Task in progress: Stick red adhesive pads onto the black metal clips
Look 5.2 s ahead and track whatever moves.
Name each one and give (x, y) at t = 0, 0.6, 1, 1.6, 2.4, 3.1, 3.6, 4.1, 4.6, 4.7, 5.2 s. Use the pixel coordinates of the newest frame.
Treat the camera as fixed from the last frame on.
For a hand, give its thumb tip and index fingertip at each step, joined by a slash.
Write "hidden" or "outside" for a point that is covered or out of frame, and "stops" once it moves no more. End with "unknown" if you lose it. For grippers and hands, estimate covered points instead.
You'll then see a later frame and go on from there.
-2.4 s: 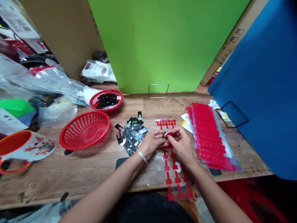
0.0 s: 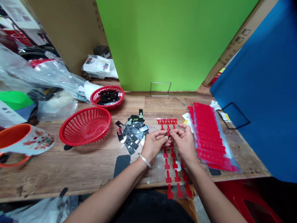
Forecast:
black metal clip: (167, 133) (150, 123) hidden hidden hidden hidden hidden hidden hidden hidden hidden
red adhesive pad: (169, 133) (152, 121) hidden hidden hidden hidden hidden hidden hidden hidden hidden
black metal clip: hidden hidden hidden (138, 135) (149, 148) (150, 147) (151, 119) (153, 116) (154, 116) stops
red adhesive pad: hidden hidden hidden hidden hidden hidden hidden hidden (158, 120) (158, 120) (167, 116)
left hand: (171, 137)/(169, 133) (152, 125)/(153, 122) unknown
right hand: (172, 131)/(178, 126) (174, 131)/(170, 133) (166, 138)/(166, 139) (141, 135)/(141, 135) (156, 151)/(150, 144) (158, 145)/(153, 139) (161, 120)/(160, 121) (160, 120)/(159, 121) (161, 121)/(159, 121) (161, 122)/(159, 121) (166, 118)/(168, 118)

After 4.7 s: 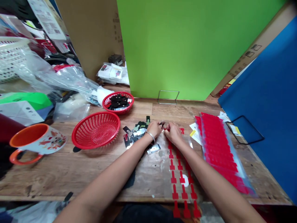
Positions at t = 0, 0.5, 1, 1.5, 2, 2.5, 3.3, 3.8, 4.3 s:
black metal clip: (162, 125) (164, 125) (164, 142) (162, 143) (163, 145) stops
red adhesive pad: (166, 128) (175, 125) (168, 143) (166, 145) (166, 146) (166, 147) (167, 147) (166, 147) (168, 144)
left hand: (164, 126)/(164, 127) (164, 127)/(166, 129) (170, 148)/(167, 141) (165, 148)/(165, 142) (167, 150)/(168, 144) (169, 150)/(169, 144) (169, 150)/(169, 144) (170, 150)/(170, 145) (169, 147)/(169, 145)
right hand: (168, 130)/(167, 129) (174, 127)/(176, 127) (171, 143)/(173, 140) (170, 145)/(169, 145) stops

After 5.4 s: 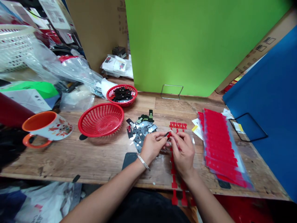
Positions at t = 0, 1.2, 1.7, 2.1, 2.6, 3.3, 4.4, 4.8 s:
black metal clip: (167, 134) (169, 135) (168, 135) (168, 134) (170, 135) (169, 137) (173, 138) (173, 138)
red adhesive pad: (169, 134) (172, 134) (171, 134) (171, 133) (173, 134) (172, 136) (175, 135) (176, 135)
left hand: (170, 137)/(171, 134) (174, 139)/(173, 136) (172, 138)/(171, 137) (172, 138)/(173, 136) (172, 139)/(173, 136) (173, 140)/(173, 137) (176, 142)/(175, 138) (176, 142)/(177, 139)
right hand: (174, 141)/(172, 132) (177, 140)/(174, 132) (178, 137)/(178, 128) (175, 137)/(172, 136) (174, 142)/(171, 141) (177, 137)/(176, 138) (180, 138)/(178, 134) (181, 139)/(181, 132)

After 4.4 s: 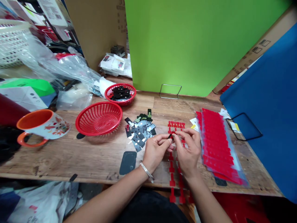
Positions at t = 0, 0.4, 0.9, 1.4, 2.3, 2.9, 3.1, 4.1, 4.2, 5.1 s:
black metal clip: (171, 136) (171, 137) (171, 139) (170, 146) (165, 142) (126, 92) hidden hidden hidden hidden
left hand: (174, 140)/(174, 137) (175, 140)/(175, 137) (174, 142)/(174, 140) (174, 143)/(174, 144) (172, 144)/(171, 144) (128, 94)/(131, 94) (123, 85)/(123, 81) (152, 147)/(152, 142) (155, 145)/(155, 144) (153, 146)/(154, 146)
right hand: (178, 136)/(176, 133) (179, 137)/(179, 131) (178, 136)/(176, 129) (177, 135)/(174, 142) (167, 139)/(169, 142) (173, 138)/(169, 140) (172, 139)/(168, 141) (158, 144)/(159, 145) (157, 145)/(158, 146) (164, 138)/(162, 137)

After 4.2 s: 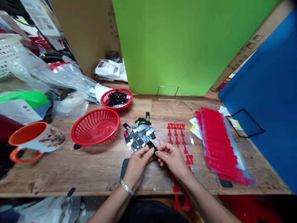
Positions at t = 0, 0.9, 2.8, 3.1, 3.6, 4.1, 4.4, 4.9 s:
black metal clip: (152, 147) (155, 150) (168, 120) (169, 133) (167, 141) (167, 143) (168, 142) (169, 142)
red adhesive pad: hidden hidden (180, 124) (177, 134) (172, 141) stops
left hand: (155, 151)/(156, 149) (154, 151)/(155, 151) (171, 121)/(170, 122) (171, 136)/(170, 131) (171, 148)/(169, 140) (171, 149)/(170, 142) (172, 148)/(170, 142) (172, 144)/(172, 141)
right hand: (157, 151)/(159, 151) (164, 142)/(162, 141) (181, 125)/(183, 125) (177, 136)/(180, 135) (171, 143)/(175, 141) (171, 144)/(175, 142) (171, 143)/(174, 142) (175, 142)/(175, 141)

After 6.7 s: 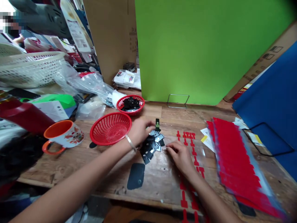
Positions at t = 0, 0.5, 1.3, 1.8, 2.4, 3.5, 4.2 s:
black metal clip: hidden hidden (161, 148) (163, 155) (180, 131) (184, 129) (183, 143)
red adhesive pad: hidden hidden hidden hidden (188, 133) (191, 134) (192, 143)
left hand: (154, 127)/(154, 126) (157, 152)/(160, 145) (162, 151)/(163, 154) (162, 159)/(161, 161) (180, 133)/(180, 134) (185, 129)/(185, 130) (187, 148)/(186, 142)
right hand: (168, 147)/(165, 147) (160, 140)/(156, 140) (168, 155)/(166, 155) (169, 163)/(163, 156) (191, 133)/(188, 133) (190, 135)/(190, 134) (191, 145)/(195, 144)

